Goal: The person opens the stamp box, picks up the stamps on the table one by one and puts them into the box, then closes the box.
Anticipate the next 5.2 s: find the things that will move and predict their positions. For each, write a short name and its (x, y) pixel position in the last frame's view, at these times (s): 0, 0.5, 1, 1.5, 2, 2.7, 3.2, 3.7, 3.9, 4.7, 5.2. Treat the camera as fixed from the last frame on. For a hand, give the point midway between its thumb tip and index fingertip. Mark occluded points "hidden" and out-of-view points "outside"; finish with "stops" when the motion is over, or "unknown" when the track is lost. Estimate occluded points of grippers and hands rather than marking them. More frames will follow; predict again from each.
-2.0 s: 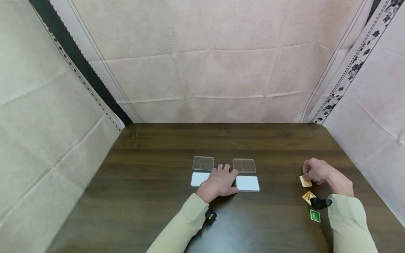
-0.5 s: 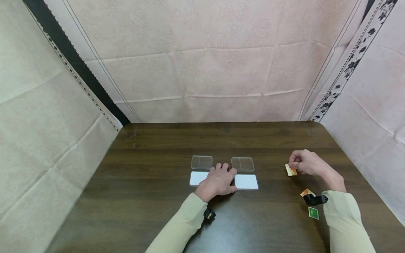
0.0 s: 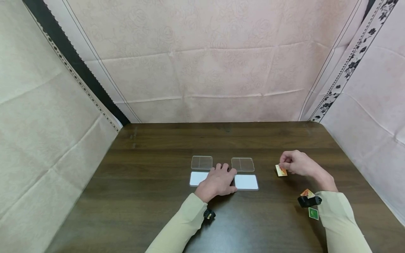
orange and yellow stamp: (281, 171) (273, 173) (266, 173) (259, 175) (253, 178) (251, 180) stops
right hand: (280, 166) (271, 167) (265, 169) (258, 171) (252, 174) (250, 175) (249, 177) (248, 178) (249, 178) (254, 177) (262, 178)

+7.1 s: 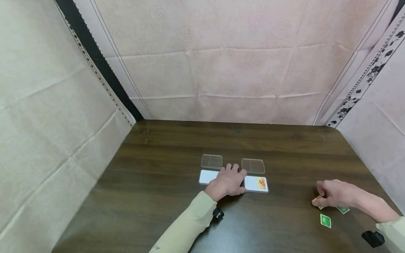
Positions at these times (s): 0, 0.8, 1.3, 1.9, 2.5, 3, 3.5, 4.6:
orange and yellow stamp: (319, 202) (321, 202) (322, 201) (319, 198) (312, 193) (302, 189) (288, 183) (263, 179)
right hand: (316, 200) (321, 201) (319, 200) (315, 196) (308, 190) (298, 186) (285, 181) (262, 176)

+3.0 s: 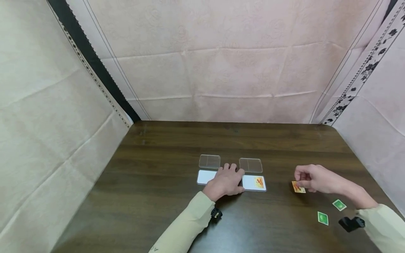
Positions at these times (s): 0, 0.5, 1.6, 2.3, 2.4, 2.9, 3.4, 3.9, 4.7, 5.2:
orange and yellow stamp: (299, 187) (285, 182) (261, 178) (252, 181) (251, 181) (250, 181) (248, 181) stops
right hand: (295, 184) (282, 179) (260, 175) (250, 178) (250, 178) (249, 178) (247, 179) (246, 180) (246, 179) (251, 178)

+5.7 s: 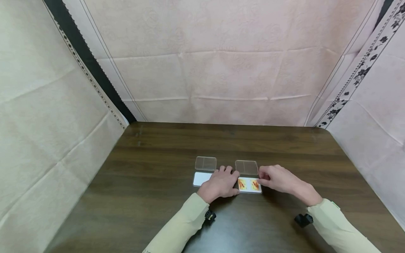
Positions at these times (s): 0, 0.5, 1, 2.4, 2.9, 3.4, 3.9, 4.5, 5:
left hand: (238, 184) (236, 181) (230, 176) (210, 175) (201, 176) (196, 180) stops
right hand: (259, 182) (271, 187) (282, 191) (303, 214) (304, 216) (306, 218) (306, 219) (307, 220) (313, 223)

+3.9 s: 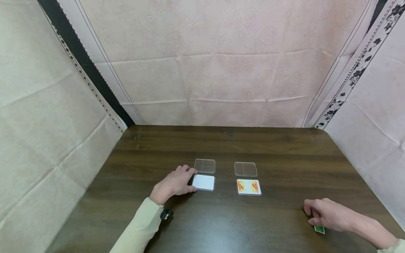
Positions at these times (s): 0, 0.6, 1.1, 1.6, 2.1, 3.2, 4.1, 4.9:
green stamp: (320, 228) (319, 229) (319, 228) (319, 228) (319, 225) (302, 210) (287, 198) (272, 191)
right hand: (306, 220) (307, 221) (313, 224) (312, 225) (314, 223) (301, 209) (285, 198) (272, 191)

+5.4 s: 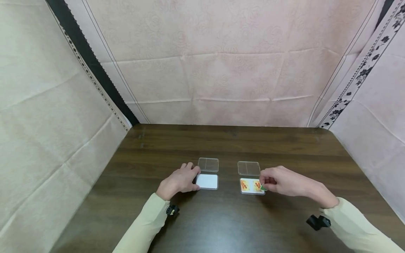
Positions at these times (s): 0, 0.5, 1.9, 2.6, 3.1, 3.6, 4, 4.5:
green stamp: (264, 188) (251, 187) (221, 182) (213, 181) stops
right hand: (262, 187) (250, 187) (218, 180) (210, 180) (209, 182) (209, 181) (209, 180) (212, 180)

